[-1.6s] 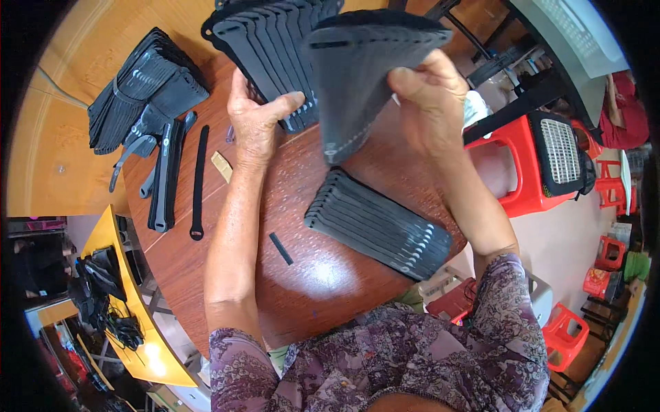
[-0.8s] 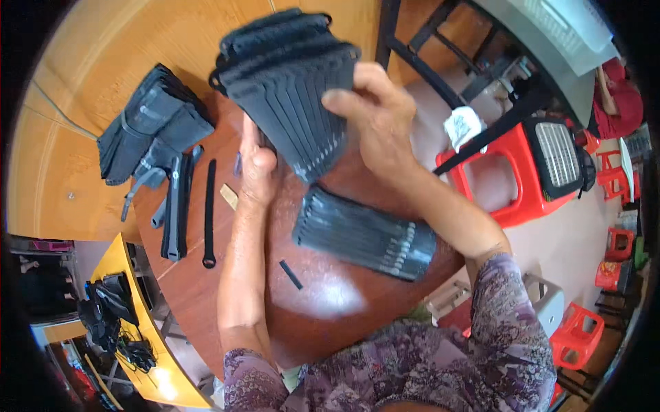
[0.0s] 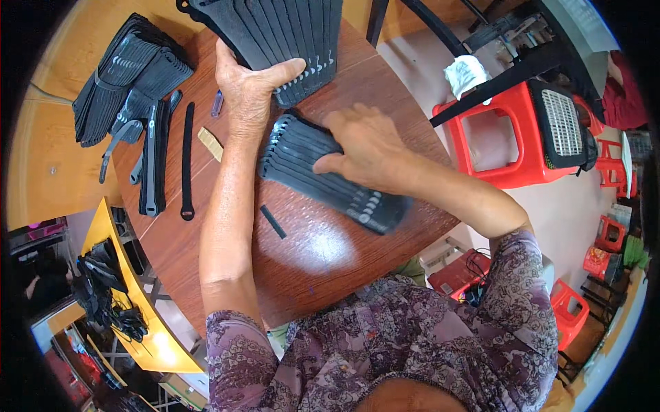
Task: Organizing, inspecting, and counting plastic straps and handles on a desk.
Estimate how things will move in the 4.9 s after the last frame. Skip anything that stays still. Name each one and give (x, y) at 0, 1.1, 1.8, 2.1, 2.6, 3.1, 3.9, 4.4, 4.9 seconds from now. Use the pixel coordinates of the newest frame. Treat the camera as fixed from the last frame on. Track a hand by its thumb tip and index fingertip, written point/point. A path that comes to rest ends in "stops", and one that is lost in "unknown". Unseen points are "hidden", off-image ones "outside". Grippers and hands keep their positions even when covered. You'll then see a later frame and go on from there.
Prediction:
thick stack of black strap sheets: (276, 36) outside (282, 12) (292, 12) (287, 13) (257, 20) (201, 75) stops
thin stack of black strap sheets: (332, 173) (332, 12) (303, 32) (308, 32) hidden hidden hidden hidden hidden
left hand: (302, 61)/(258, 27) (304, 66)/(260, 26) (326, 110)/(291, 45) (331, 96)/(298, 35) (301, 33)/(293, 7) (255, 7)/(250, 9) (145, 244)/(139, 229) (173, 231)/(170, 222) (193, 193)/(181, 202)
right hand: (321, 162)/(333, 129) (339, 39)/(349, 12) (320, 62)/(355, 15) (316, 87)/(361, 12) (325, 12)/outside outside/(260, 10) (365, 187)/(336, 160) unknown

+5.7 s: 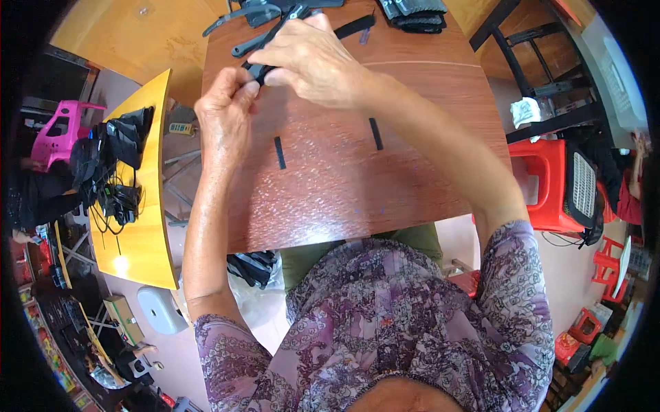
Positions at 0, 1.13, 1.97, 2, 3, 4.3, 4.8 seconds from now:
single gray strap with logo: (309, 46) (350, 177) (323, 151) (323, 151) (318, 136) (316, 131) (316, 130)
left hand: (252, 87)/(251, 86) (307, 209)/(306, 203) (268, 163)/(267, 164) (269, 161)/(268, 163) (266, 146)/(268, 147) stops
right hand: (274, 72)/(265, 57) (374, 175)/(358, 155) (369, 141)/(372, 144) (370, 140)/(373, 144) (367, 123)/(372, 127) (364, 115)/(372, 121) (365, 116)/(373, 122)

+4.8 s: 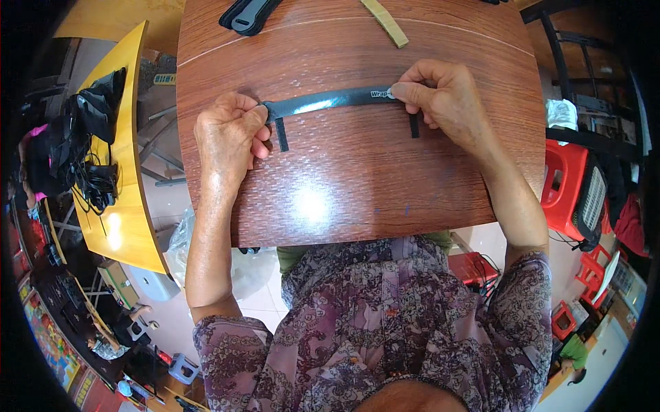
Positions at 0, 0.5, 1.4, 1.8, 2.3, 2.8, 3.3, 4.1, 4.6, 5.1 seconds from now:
single gray strap with logo: (332, 99) (330, 98) (349, 99) (348, 97) (348, 97) (348, 97) (350, 98) (343, 98) stops
left hand: (260, 109)/(262, 111) (259, 110)/(260, 112) (257, 107)/(258, 113) (258, 106)/(258, 112) (257, 107)/(259, 112) (258, 107)/(260, 111) (260, 107)/(261, 112) (245, 112)/(233, 105) (339, 161)/(311, 93) (223, 98)/(219, 76)
right hand: (399, 88)/(407, 96) (399, 89)/(405, 97) (411, 89)/(413, 96) (417, 89)/(419, 97) (417, 88)/(419, 97) (414, 89)/(421, 92) (425, 87)/(431, 92) unknown

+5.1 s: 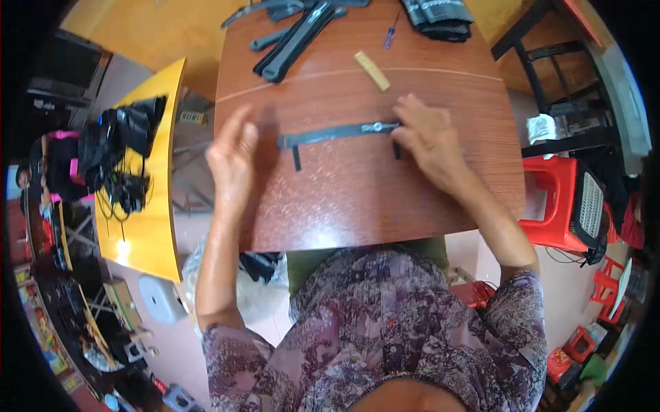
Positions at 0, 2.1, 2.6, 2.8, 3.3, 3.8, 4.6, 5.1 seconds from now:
narrow bundle of black and gray straps: (295, 43) (307, 44) (308, 46) (307, 41) (323, 43) (315, 38) (326, 36) (326, 34)
left hand: (251, 132)/(248, 116) (304, 56)/(295, 55) (305, 55)/(299, 53) (305, 50)/(302, 50) (312, 46)/(318, 53) (290, 33)/(293, 26) (298, 28)/(295, 21) (292, 30)/(287, 27)
right hand: (391, 142)/(393, 113) (305, 74)/(324, 56) (302, 84)/(321, 46) (296, 90)/(315, 42) (313, 53)/(317, 50) (312, 55)/(314, 52) (328, 45)/(323, 48) (337, 38)/(326, 42)

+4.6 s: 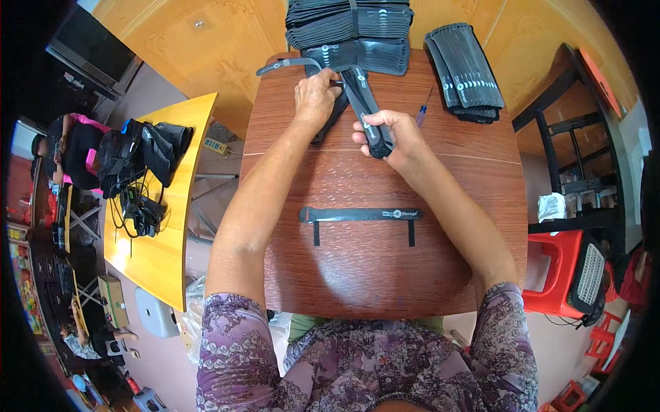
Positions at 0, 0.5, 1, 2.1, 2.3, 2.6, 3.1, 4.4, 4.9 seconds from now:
narrow bundle of black and gray straps: (367, 111) (367, 109) (365, 112) (357, 116) (366, 117) (368, 116) (391, 119) (319, 289) (302, 336)
slim stack of gray straps: (330, 118) (331, 120) (328, 125) (337, 104) (340, 105) (343, 100) (348, 91) (341, 242) (353, 275)
left hand: (338, 88)/(336, 79) (332, 89)/(327, 85) (345, 108)/(339, 90) (331, 97)/(325, 97) (329, 96)/(326, 91) (347, 103)/(342, 86) (351, 103)/(343, 80) (296, 253)/(326, 208) (299, 326)/(336, 293)
right hand: (367, 117)/(361, 117) (376, 111)/(365, 111) (364, 112)/(359, 118) (346, 86)/(348, 94) (352, 87)/(355, 95) (350, 87)/(354, 95) (368, 86)/(371, 101) (354, 309)/(351, 278) (390, 287)/(386, 256)

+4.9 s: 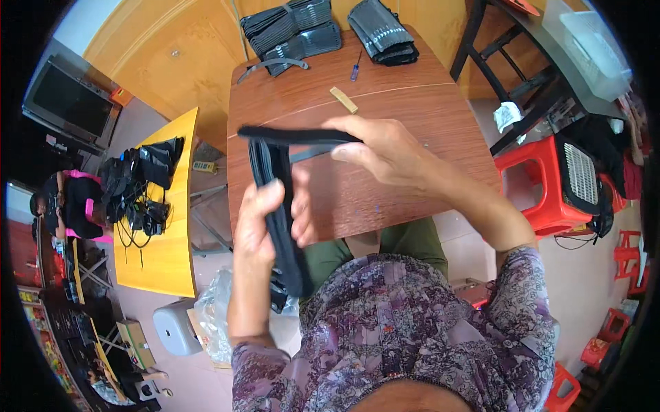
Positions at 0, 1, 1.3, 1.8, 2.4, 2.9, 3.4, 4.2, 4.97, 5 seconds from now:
narrow bundle of black and gray straps: (280, 214) (249, 212) (256, 211) (237, 200) (241, 187) (265, 205) (277, 210) (274, 221) (298, 228) (296, 224)
slim stack of gray straps: (301, 135) (309, 85) (304, 80) (298, 84) stops
left hand: (272, 190)/(302, 174) (235, 194)/(246, 176) (238, 190)/(251, 174) (238, 191)/(227, 171) (248, 187)/(242, 168) (299, 221)/(280, 197) (308, 232)/(288, 207) (323, 251)/(298, 218) (317, 263)/(319, 250) (321, 258)/(321, 244)
right hand: (337, 150)/(329, 133) (318, 81)/(318, 79) (316, 72)/(314, 69) (284, 130)/(281, 125) (297, 214)/(285, 188) (303, 239)/(296, 216) (308, 241)/(312, 239) (325, 274)/(288, 229) (364, 266)/(339, 234) (361, 267)/(340, 235)

